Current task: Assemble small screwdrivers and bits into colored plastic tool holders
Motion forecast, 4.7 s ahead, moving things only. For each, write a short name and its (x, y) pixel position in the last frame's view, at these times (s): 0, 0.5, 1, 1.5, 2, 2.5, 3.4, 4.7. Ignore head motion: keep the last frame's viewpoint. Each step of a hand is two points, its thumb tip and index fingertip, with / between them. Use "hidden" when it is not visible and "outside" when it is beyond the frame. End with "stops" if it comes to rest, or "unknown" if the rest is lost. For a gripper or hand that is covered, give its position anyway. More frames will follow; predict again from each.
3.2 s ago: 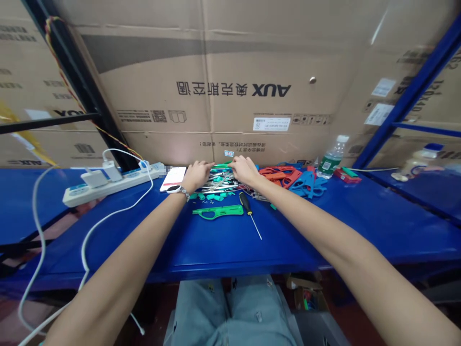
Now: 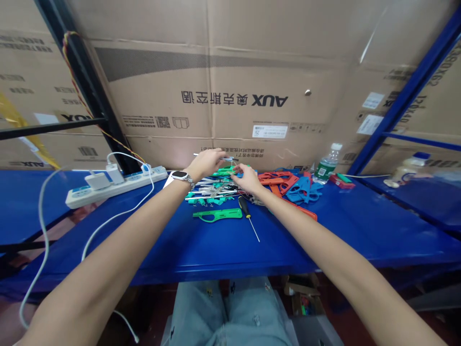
thin metal rod with black end and wire: (215, 157) (213, 159) (211, 159) (211, 161) (211, 161) (212, 161) (218, 167) (222, 162)
left hand: (222, 160)/(228, 159) (220, 162)/(226, 160) (216, 162)/(221, 158) (214, 163)/(218, 161) (213, 164)/(215, 164) (212, 163)/(214, 165) (228, 176)/(224, 175) (232, 168)/(228, 172)

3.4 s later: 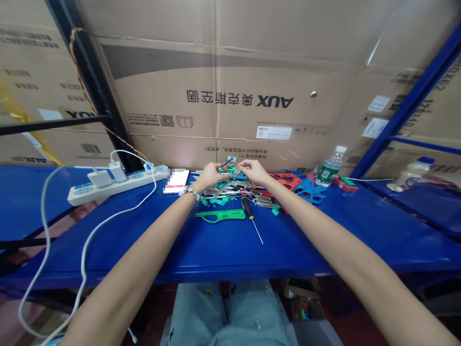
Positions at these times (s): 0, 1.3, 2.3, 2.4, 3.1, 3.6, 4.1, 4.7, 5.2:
thin metal rod with black end and wire: (221, 167) (226, 162) (218, 155) (219, 154) (218, 165) (220, 165) (218, 166) (217, 169) (216, 171)
left hand: (231, 177)/(227, 175) (236, 169)/(232, 173) (227, 157)/(224, 167) (228, 156)/(226, 166) (224, 165)/(224, 173) (228, 162)/(227, 173) (224, 165)/(226, 170) (222, 169)/(223, 176) (221, 170)/(222, 178)
right hand: (238, 168)/(236, 170) (233, 176)/(232, 176) (238, 179)/(234, 176) (233, 182)/(231, 178) (235, 181)/(232, 172) (235, 178)/(233, 181) (237, 169)/(236, 167) (236, 173)/(235, 177) (238, 168)/(237, 171)

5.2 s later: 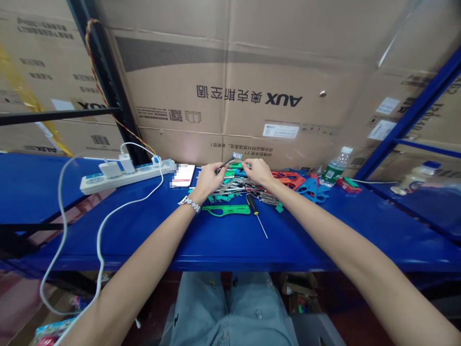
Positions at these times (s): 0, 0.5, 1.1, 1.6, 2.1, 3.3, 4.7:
thin metal rod with black end and wire: (222, 166) (219, 164) (218, 179) hidden hidden hidden hidden
left hand: (228, 165)/(228, 174) (228, 165)/(227, 172) (232, 175)/(210, 191) (222, 184)/(227, 179) (218, 187)/(223, 183) (215, 181)/(223, 175) (219, 182)/(227, 172)
right hand: (244, 164)/(242, 168) (243, 157)/(244, 162) (237, 188)/(242, 194) (232, 194)/(235, 191) (233, 198)/(232, 190) (240, 196)/(229, 189) (232, 194)/(234, 197)

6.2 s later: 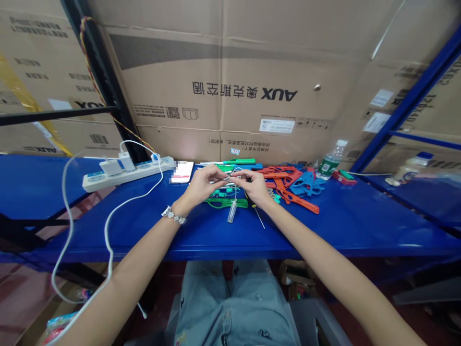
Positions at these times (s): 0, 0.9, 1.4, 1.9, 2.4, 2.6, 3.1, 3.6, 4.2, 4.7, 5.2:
small clear plastic tank with thin tube: (233, 211) (233, 210) (238, 209) (238, 214) (237, 212) (237, 211) (238, 212) (233, 201) (235, 207) stops
left hand: (231, 182)/(225, 180) (232, 180)/(234, 175) (227, 181)/(232, 177) (227, 183)/(231, 181) (229, 184)/(231, 182) (230, 185)/(231, 183) (231, 185)/(232, 185) (226, 176)/(227, 175) (228, 180)/(228, 180) (228, 179)/(229, 179) (232, 181)/(231, 182)
right hand: (229, 178)/(231, 178) (233, 175)/(234, 178) (247, 173)/(245, 162) (250, 164)/(253, 163) (249, 164)/(252, 164) (248, 164)/(251, 164) (248, 164)/(251, 165) (236, 176)/(242, 172) (246, 167)/(259, 168) (244, 167)/(257, 167) (236, 172)/(248, 171)

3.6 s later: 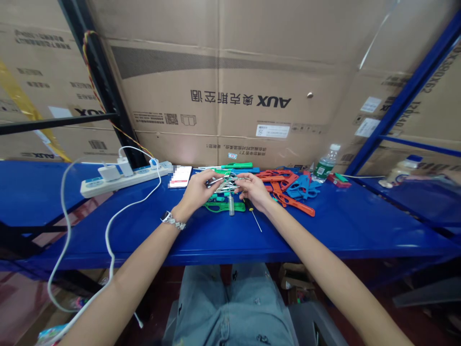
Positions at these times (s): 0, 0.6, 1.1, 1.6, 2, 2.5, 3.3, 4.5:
thin metal rod with black end and wire: (217, 181) (217, 183) (217, 183) (219, 185) (217, 181) (217, 185) (221, 184) (224, 187)
small clear plastic tank with thin tube: (231, 205) (233, 211) (233, 211) (234, 214) (231, 210) (230, 211) (229, 212) (236, 219)
left hand: (224, 181)/(225, 179) (226, 184)/(226, 184) (226, 184)/(226, 183) (229, 186)/(229, 186) (226, 181)/(225, 182) (225, 184)/(226, 178) (227, 181)/(226, 186) (223, 196)/(232, 182)
right hand: (233, 181)/(239, 176) (243, 171)/(256, 172) (241, 171)/(254, 171) (233, 177)/(245, 176) (237, 182)/(240, 176) (234, 181)/(234, 179) (228, 180)/(229, 190) (229, 182)/(232, 191)

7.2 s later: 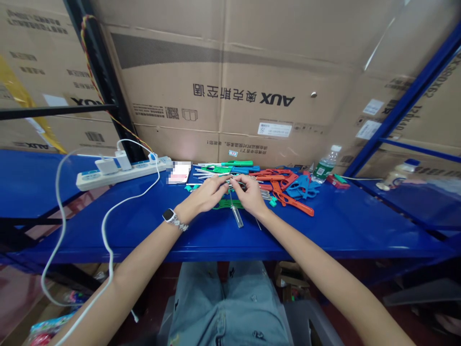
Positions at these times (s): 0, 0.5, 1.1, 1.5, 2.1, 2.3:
small clear plastic tank with thin tube: (238, 217) (238, 217) (224, 217) stops
left hand: (228, 184)/(234, 178) (230, 185)/(234, 175) (223, 195)/(235, 167) (225, 186)/(225, 187) (224, 190)/(229, 189) (225, 191)/(227, 195)
right hand: (230, 180)/(230, 187) (231, 182)/(229, 188) (226, 187)/(227, 189) (228, 188)/(228, 190) (228, 191)/(227, 195) (225, 193)/(225, 196)

